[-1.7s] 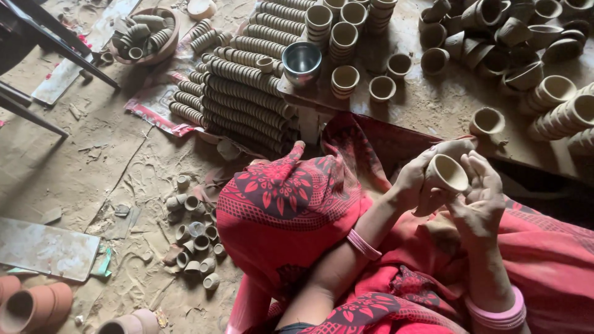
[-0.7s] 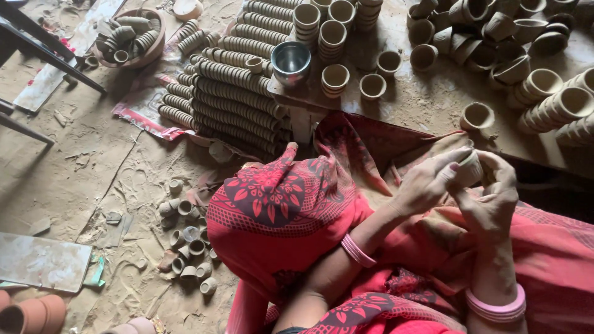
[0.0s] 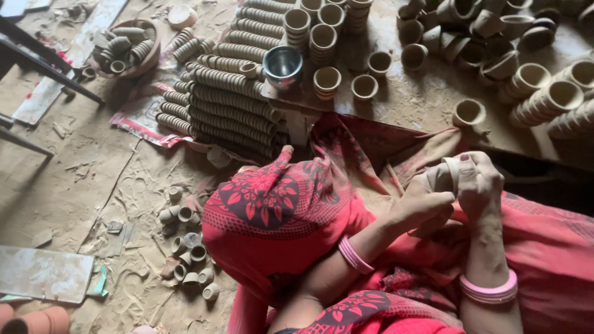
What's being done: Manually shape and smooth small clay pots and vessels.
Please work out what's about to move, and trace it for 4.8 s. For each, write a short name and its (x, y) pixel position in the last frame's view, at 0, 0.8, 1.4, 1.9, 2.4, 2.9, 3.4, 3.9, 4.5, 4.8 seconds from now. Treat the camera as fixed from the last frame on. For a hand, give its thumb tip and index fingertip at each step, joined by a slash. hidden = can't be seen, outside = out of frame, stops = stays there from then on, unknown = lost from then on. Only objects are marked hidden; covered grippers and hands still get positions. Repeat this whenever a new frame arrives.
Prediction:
small clay cup: (453, 174) (464, 179) (463, 177) (464, 179) (469, 185) (445, 181) (442, 183) (436, 186) (454, 193) (455, 194)
dusty sandpaper piece: (436, 181) (401, 196) (400, 195) (401, 196) (447, 189) (423, 227) (436, 223) (430, 192) (390, 202) (434, 191)
left hand: (450, 198)/(455, 193) (454, 207)/(468, 191) (454, 200)/(466, 190) (451, 202)/(467, 192) (457, 203)/(467, 192) (445, 205)/(449, 197) (437, 196)/(447, 189) (433, 194)/(436, 193) (446, 204)/(457, 195) (446, 211)/(453, 209)
right hand: (467, 155)/(466, 160) (490, 161)/(468, 165) (488, 160)/(468, 165) (490, 161)/(468, 168) (444, 176)/(452, 161) (450, 176)/(442, 169) (429, 184)/(442, 164) (426, 195)/(451, 165) (466, 170)/(453, 167) (476, 172)/(452, 171)

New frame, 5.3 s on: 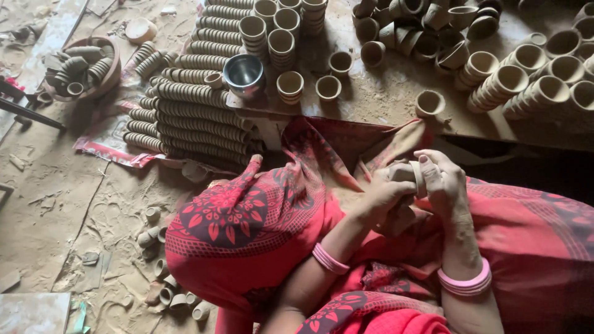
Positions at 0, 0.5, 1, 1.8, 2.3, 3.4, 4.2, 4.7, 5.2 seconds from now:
small clay cup: (420, 179) (420, 175) (430, 181) (422, 181) (429, 179) (424, 182) (415, 178) (427, 172) (434, 168)
dusty sandpaper piece: (399, 209) (363, 191) (403, 173) (364, 194) (403, 172) (403, 188) (361, 192) (364, 167) (362, 171)
left hand: (413, 190)/(418, 184) (416, 186)/(421, 179) (423, 197)/(430, 190) (415, 191)/(422, 186) (429, 196)/(435, 191) (420, 202)/(424, 198) (409, 187)/(418, 177) (371, 163)/(383, 142) (352, 149)/(360, 141)
right hand: (426, 156)/(419, 153) (438, 152)/(419, 172) (434, 168)/(424, 169) (436, 160)/(419, 175) (434, 168)/(423, 160) (436, 166)/(415, 167) (405, 189)/(415, 161) (431, 191)/(456, 171) (423, 169)/(447, 158)

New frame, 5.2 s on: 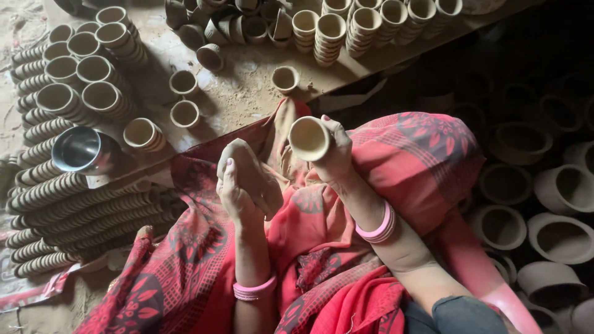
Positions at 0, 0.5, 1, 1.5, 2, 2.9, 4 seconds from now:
small clay cup: (309, 139) (306, 139) (297, 159) (285, 173) (297, 162) (287, 172) (301, 165)
dusty sandpaper piece: (252, 176) (248, 171) (267, 165) (265, 163) (260, 168) (265, 160) (268, 179)
left hand: (229, 163)/(234, 150) (234, 161)/(235, 143) (301, 175)/(278, 146) (272, 165)/(257, 143) (302, 178)/(277, 142) (267, 166)/(260, 145) (333, 191)/(319, 155)
right hand: (300, 146)/(314, 124) (310, 136)/(309, 124) (291, 162)/(304, 132) (272, 168)/(278, 165) (291, 173)/(279, 153) (291, 171)/(288, 164) (288, 178)/(285, 169)

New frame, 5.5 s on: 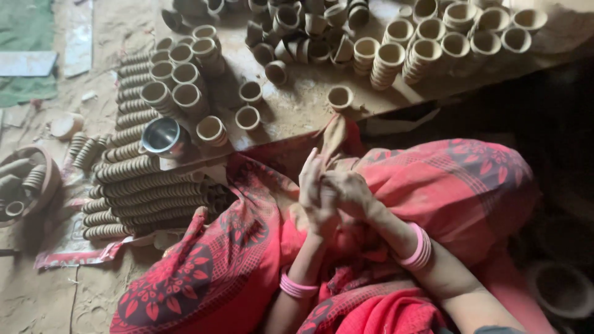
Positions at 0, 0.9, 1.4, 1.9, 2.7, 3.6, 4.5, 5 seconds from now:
small clay cup: (330, 189) (329, 196) (330, 196) (334, 184) (342, 161) (328, 176) (340, 170) (333, 171)
dusty sandpaper piece: (321, 181) (325, 201) (321, 185) (315, 193) (301, 178) (308, 172) (309, 180) (318, 181)
left hand: (339, 184)/(332, 160) (313, 172)/(321, 153) (319, 180)/(316, 157) (362, 198)/(354, 170) (287, 177)/(291, 154) (258, 199)/(264, 180) (304, 180)/(312, 163) (297, 179)/(320, 170)
right hand: (321, 185)/(324, 180) (323, 191)/(330, 187) (320, 195)/(325, 191) (334, 183)/(335, 165) (335, 183)/(328, 160) (357, 144)/(367, 124) (320, 200)/(318, 177) (334, 177)/(333, 158)

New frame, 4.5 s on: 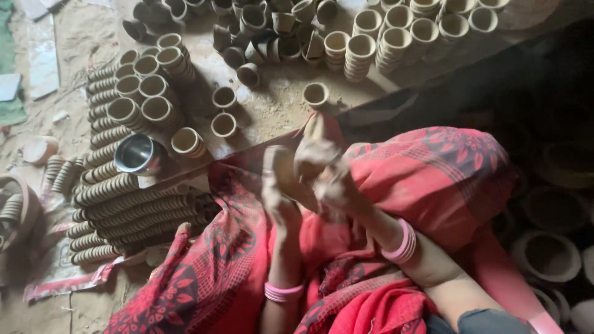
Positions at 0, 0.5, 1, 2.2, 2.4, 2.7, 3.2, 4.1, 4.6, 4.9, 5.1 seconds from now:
small clay cup: (313, 161) (307, 163) (344, 157) (348, 167) (343, 165) (336, 163) (337, 163) (348, 162) (339, 161) (331, 164) (330, 166)
dusty sandpaper piece: (286, 174) (295, 174) (279, 176) (290, 190) (294, 192) (291, 189) (293, 191) (281, 185) (295, 183) (294, 189) (321, 197)
left hand: (280, 175)/(288, 156) (274, 174)/(296, 163) (245, 172)/(263, 150) (336, 196)/(339, 178) (344, 201)/(347, 177) (344, 197)/(341, 178) (340, 191)/(338, 173) (282, 193)/(276, 167) (299, 193)/(304, 168) (335, 195)/(335, 178) (331, 202)/(335, 185)
right hand: (297, 194)/(290, 172) (308, 169)/(306, 150) (343, 142)/(324, 135) (365, 141)/(337, 149) (358, 142)/(336, 147) (352, 148)/(339, 141) (339, 163)/(343, 137) (330, 168)/(340, 145) (357, 139)/(326, 146) (338, 149)/(319, 158) (337, 151)/(321, 158)

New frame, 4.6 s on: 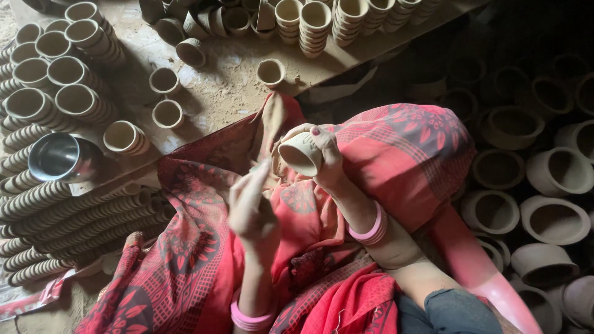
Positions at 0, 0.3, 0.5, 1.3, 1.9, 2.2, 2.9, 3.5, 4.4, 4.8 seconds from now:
small clay cup: (302, 154) (295, 158) (293, 160) (292, 153) (307, 150) (315, 150) (301, 147) (301, 157) (295, 159) (287, 161)
dusty sandpaper piece: (256, 184) (258, 188) (287, 193) (255, 181) (238, 196) (252, 189) (254, 186) (237, 180) (251, 178) (256, 179)
left hand: (262, 193)/(264, 166) (301, 190)/(300, 172) (298, 197)/(300, 180) (292, 185)/(295, 165) (222, 203)/(220, 169) (231, 184)/(230, 160) (222, 175)/(231, 160) (229, 178)/(220, 155) (304, 180)/(279, 144) (307, 182)/(289, 151)
right hand: (318, 130)/(288, 139) (300, 142)/(281, 152) (299, 144)/(283, 153) (297, 138)/(282, 147) (287, 154)/(301, 129) (304, 150)/(302, 135) (322, 125)/(307, 127) (300, 156)/(302, 138) (291, 160)/(289, 163) (289, 169)/(287, 152)

